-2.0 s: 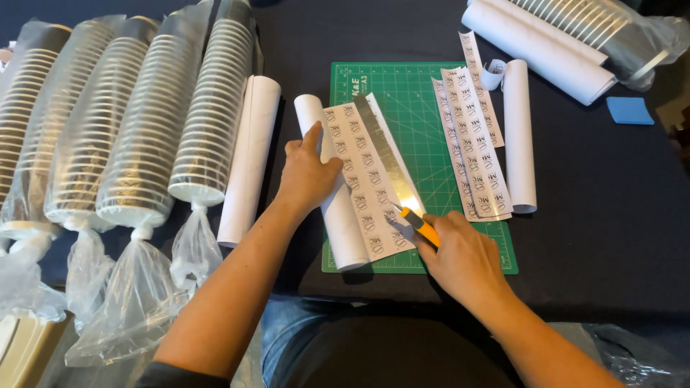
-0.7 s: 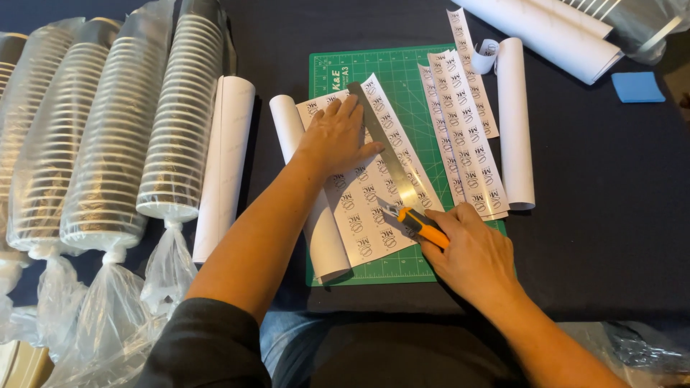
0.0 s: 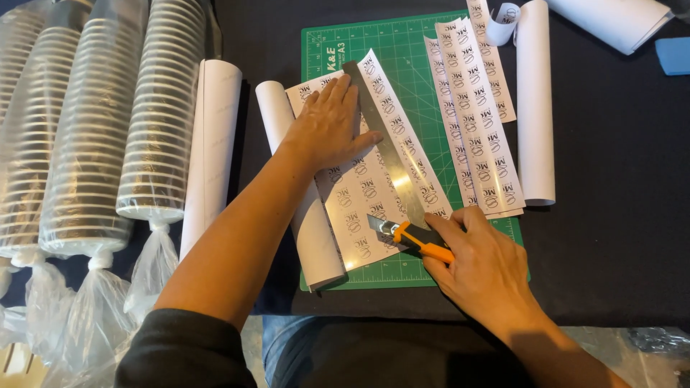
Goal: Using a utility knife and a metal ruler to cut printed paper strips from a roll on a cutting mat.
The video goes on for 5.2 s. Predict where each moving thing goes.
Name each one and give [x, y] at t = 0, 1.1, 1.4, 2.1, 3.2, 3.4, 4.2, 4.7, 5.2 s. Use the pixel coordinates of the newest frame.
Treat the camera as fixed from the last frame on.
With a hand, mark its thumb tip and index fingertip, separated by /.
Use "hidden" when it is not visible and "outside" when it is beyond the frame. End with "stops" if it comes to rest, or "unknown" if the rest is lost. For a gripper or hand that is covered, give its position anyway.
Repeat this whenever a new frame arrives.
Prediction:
orange and black utility knife: [418, 240] [422, 253] [419, 256] [418, 256] [418, 253] [419, 253] [419, 253] [418, 253] [429, 250]
left hand: [380, 134]/[355, 89] [380, 135]/[356, 87] [380, 136]/[355, 87] [380, 136]/[355, 88] [380, 136]/[353, 87] [380, 136]/[353, 87] [379, 136]/[353, 86] [380, 136]/[355, 87] [388, 160]/[355, 85]
right hand: [429, 252]/[430, 221] [434, 260]/[442, 246] [430, 260]/[442, 247] [432, 259]/[443, 248] [428, 260]/[441, 247] [431, 259]/[440, 249] [428, 260]/[441, 248] [434, 257]/[442, 247] [433, 262]/[439, 242]

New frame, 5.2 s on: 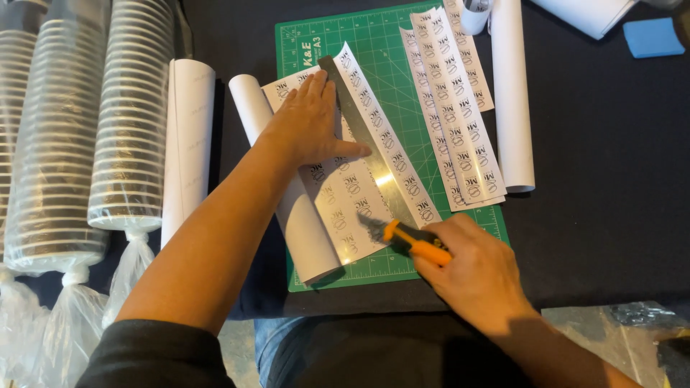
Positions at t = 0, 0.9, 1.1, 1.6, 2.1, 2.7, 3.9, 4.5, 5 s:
orange and black utility knife: [415, 241] [349, 80] [348, 80] [339, 77] [340, 84] [370, 138] [447, 267] [499, 266] [432, 198]
metal ruler: [369, 149] [372, 153] [372, 153] [371, 152] [370, 150] [370, 149] [373, 152] [368, 148] [350, 175]
partly unrolled printed paper roll: [306, 181] [316, 173] [318, 173] [319, 172] [320, 170] [322, 165] [331, 164] [327, 166] [308, 187]
left hand: [370, 154]/[332, 79] [379, 160]/[331, 89] [379, 160]/[331, 89] [378, 158]/[334, 88] [369, 155]/[330, 90] [378, 161]/[338, 94] [381, 162]/[339, 107] [377, 163]/[334, 106] [356, 181]/[315, 115]
right hand: [420, 254]/[424, 233] [362, 100]/[348, 66] [363, 101]/[349, 65] [355, 99]/[338, 69] [359, 103]/[343, 81] [389, 161]/[373, 124] [470, 327]/[454, 264] [506, 302]/[512, 269] [433, 222]/[449, 213]

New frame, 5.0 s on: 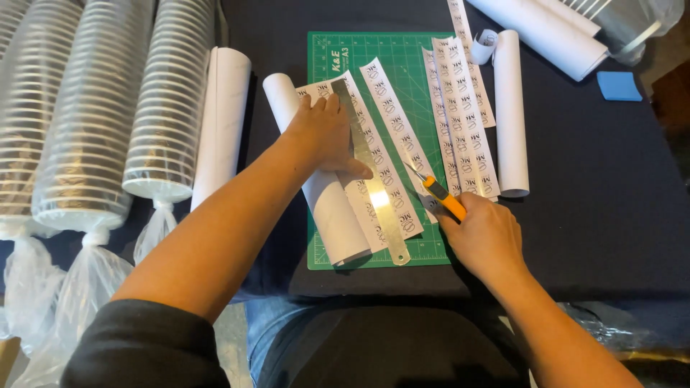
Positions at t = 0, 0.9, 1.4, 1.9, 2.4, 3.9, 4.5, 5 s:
orange and black utility knife: [442, 197] [425, 209] [411, 216] [413, 215] [413, 215] [414, 230] stops
metal ruler: [369, 170] [386, 142] [382, 138] [379, 139] [379, 139] [382, 143] stops
partly unrolled printed paper roll: [329, 178] [345, 163] [329, 168] [325, 165] [330, 165] [324, 170] stops
printed paper strip: [400, 135] [464, 120] stops
left hand: [376, 176]/[341, 114] [391, 165]/[360, 100] [341, 148]/[332, 139] [365, 140]/[328, 113] [369, 128]/[338, 118] [376, 133]/[351, 83] stops
right hand: [442, 218]/[455, 212] [430, 222]/[428, 194] [427, 227]/[422, 206] [423, 227]/[422, 204] [422, 228]/[421, 201] [419, 243]/[424, 207] stops

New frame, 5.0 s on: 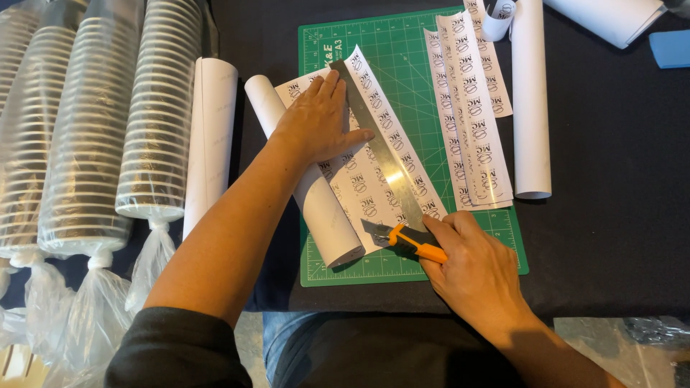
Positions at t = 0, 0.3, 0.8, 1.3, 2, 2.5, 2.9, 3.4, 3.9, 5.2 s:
left hand: [373, 134]/[342, 80] [373, 134]/[342, 80] [374, 136]/[343, 80] [373, 136]/[344, 78] [370, 136]/[342, 80] [371, 136]/[342, 80] [371, 135]/[343, 81] [370, 136]/[343, 80] [370, 137]/[342, 80] [378, 158]/[346, 81]
right hand: [425, 256]/[426, 216] [423, 255]/[427, 215] [427, 258]/[431, 227] stops

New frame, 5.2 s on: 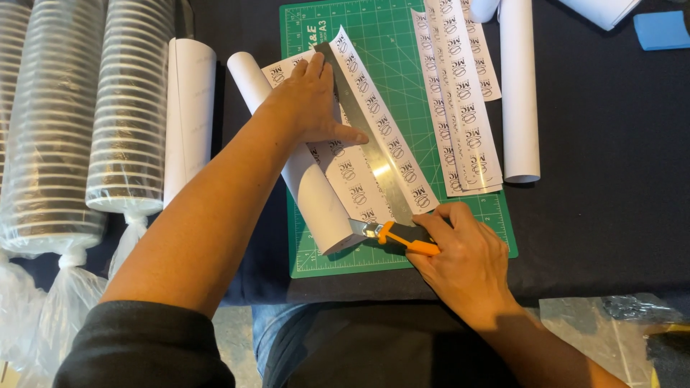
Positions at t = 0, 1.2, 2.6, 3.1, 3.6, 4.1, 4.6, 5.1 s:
orange and black utility knife: [404, 237] [344, 66] [339, 82] [368, 134] [397, 188] [425, 233] [476, 245] [435, 174]
partly unrolled printed paper roll: [306, 158] [318, 154] [322, 147] [325, 143] [327, 141] [326, 140] [326, 142] [316, 160]
left hand: [367, 144]/[331, 64] [347, 131]/[324, 78] [369, 148]/[341, 69] [377, 148]/[335, 93] [375, 149]/[345, 89] [377, 148]/[345, 90] [377, 150]/[339, 86] [353, 149]/[328, 118]
right hand: [417, 245]/[419, 216] [356, 82]/[338, 46] [361, 97]/[346, 92] [387, 154]/[365, 121] [417, 214]/[395, 167] [444, 279]/[426, 223] [478, 283]/[486, 248] [421, 198]/[436, 172]

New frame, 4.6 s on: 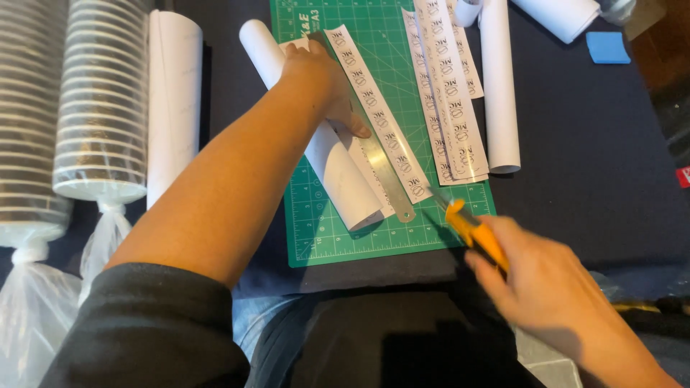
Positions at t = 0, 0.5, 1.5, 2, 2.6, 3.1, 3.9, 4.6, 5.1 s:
orange and black utility knife: [472, 228] [429, 164] [416, 185] [416, 187] [397, 200] [400, 216] [398, 218] [402, 227] [401, 226]
metal ruler: [361, 128] [362, 129] [384, 107] [370, 112] [355, 125] [353, 129] [359, 130] stops
partly unrolled printed paper roll: [320, 131] [312, 149] [337, 137] [310, 154] [300, 162] [295, 167] stops
printed paper strip: [378, 115] [381, 114] [452, 89] stops
left hand: [374, 140]/[333, 77] [352, 138]/[325, 107] [321, 113]/[306, 83] [316, 107]/[314, 107] [346, 105]/[315, 80] [345, 109]/[313, 63] stops
right hand: [476, 264]/[481, 231] [416, 187]/[429, 162] [416, 204]/[423, 181] [420, 205]/[423, 180] [403, 218]/[401, 189] [405, 232]/[407, 202] [407, 234]/[409, 203] [410, 234]/[424, 223] [411, 236]/[424, 220]

